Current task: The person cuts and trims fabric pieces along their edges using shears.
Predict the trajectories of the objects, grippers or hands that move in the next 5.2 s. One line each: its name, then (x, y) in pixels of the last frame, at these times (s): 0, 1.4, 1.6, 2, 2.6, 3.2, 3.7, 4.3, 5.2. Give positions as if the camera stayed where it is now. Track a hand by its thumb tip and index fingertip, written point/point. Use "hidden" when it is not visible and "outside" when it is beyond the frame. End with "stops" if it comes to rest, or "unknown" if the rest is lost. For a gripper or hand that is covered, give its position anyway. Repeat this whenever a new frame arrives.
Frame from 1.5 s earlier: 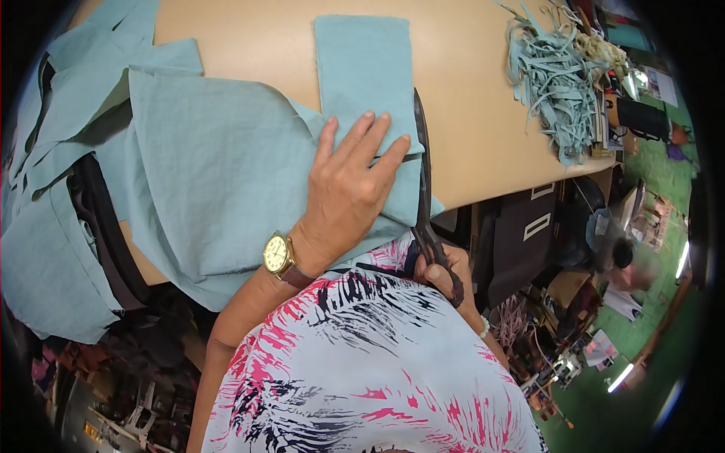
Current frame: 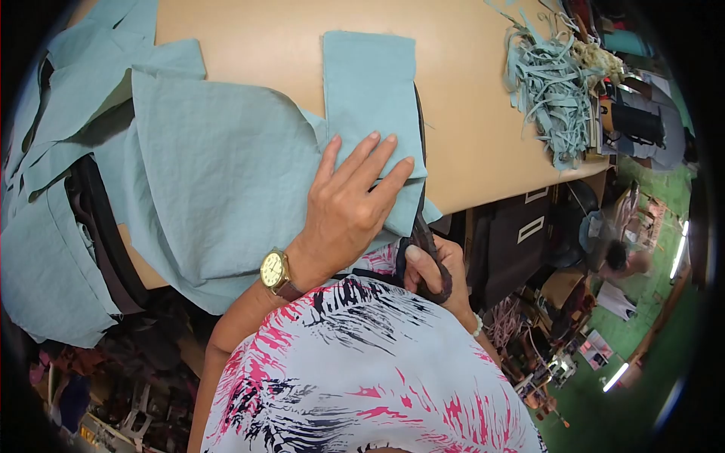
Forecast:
large dark metal shears: (420, 221) (432, 187) (430, 186) outside outside outside outside outside outside
teal fabric panel with narrow extension: (275, 176) (274, 175) (272, 177) (266, 166) (260, 175) (259, 184) (260, 183) (192, 40) (156, 61)
thin teal fabric trimming: hidden hidden hidden (421, 99) (460, 111) (471, 5) hidden hidden hidden
left hand: (383, 188)/(406, 160) (382, 210)/(405, 185) (380, 207)/(403, 185) (365, 182)/(377, 167) (368, 173)/(365, 133) (372, 176)/(367, 137) (170, 208)/(152, 203) unknown
right hand: (407, 250)/(410, 266) (429, 212)/(420, 239) (419, 208)/(417, 230) (436, 21)/(460, 33) (473, 120)/(467, 104) (476, 25)/(477, 14) (321, 45)/(338, 32) (389, 23)/outside (435, 3)/outside

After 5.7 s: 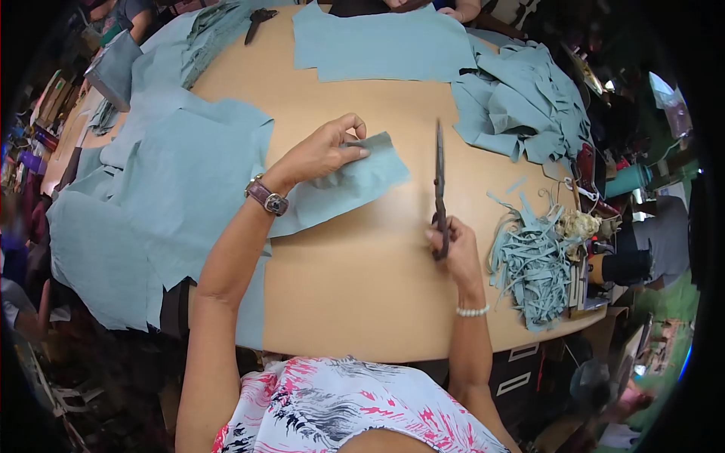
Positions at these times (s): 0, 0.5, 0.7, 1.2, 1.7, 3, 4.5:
large dark metal shears: (439, 193) (462, 146) (447, 135) (430, 190) (375, 258) (370, 252) (381, 283)
teal fabric panel with narrow extension: (289, 204) (322, 207) (309, 207) (271, 211) (249, 206) (246, 224) (251, 215)
left hand: (365, 155)/(359, 142) (389, 160)/(386, 148) (348, 162)/(361, 159) (304, 164)/(325, 146) (271, 156)/(295, 135) (276, 188)/(306, 165) (271, 180)/(296, 172)
right hand: (428, 232)/(435, 232) (417, 186)/(432, 186) (404, 175)/(417, 175) (388, 247)/(403, 245) (369, 333)/(378, 305) (363, 322)/(385, 311) (385, 352)/(391, 337)

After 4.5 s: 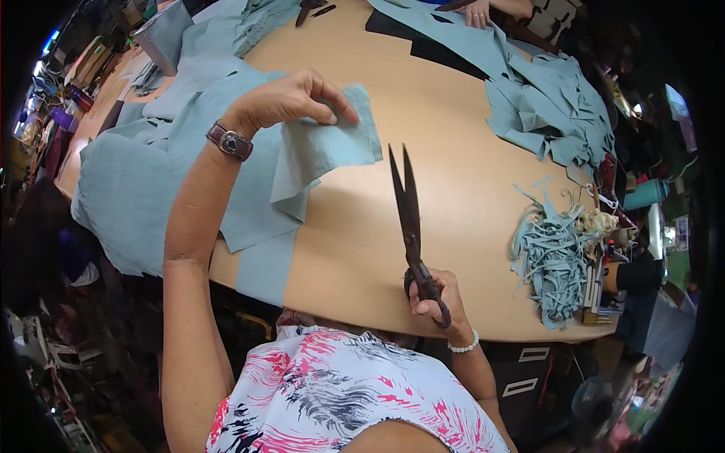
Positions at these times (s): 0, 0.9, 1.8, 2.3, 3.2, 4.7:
large dark metal shears: (412, 243) (399, 234) (393, 240) (396, 245) (385, 253) (454, 164)
teal fabric panel with narrow extension: (304, 153) (316, 180) (312, 184) (316, 189) (322, 221) (325, 195)
left hand: (329, 123)/(350, 122) (352, 158)/(376, 154) (349, 165)/(372, 159) (349, 170)/(373, 166) (347, 209)/(372, 203) (330, 167)/(343, 161)
right hand: (411, 308)/(416, 298) (392, 296)/(399, 287) (384, 295)/(398, 294) (387, 305)/(399, 301) (369, 306)/(385, 302) (459, 242)/(492, 210)

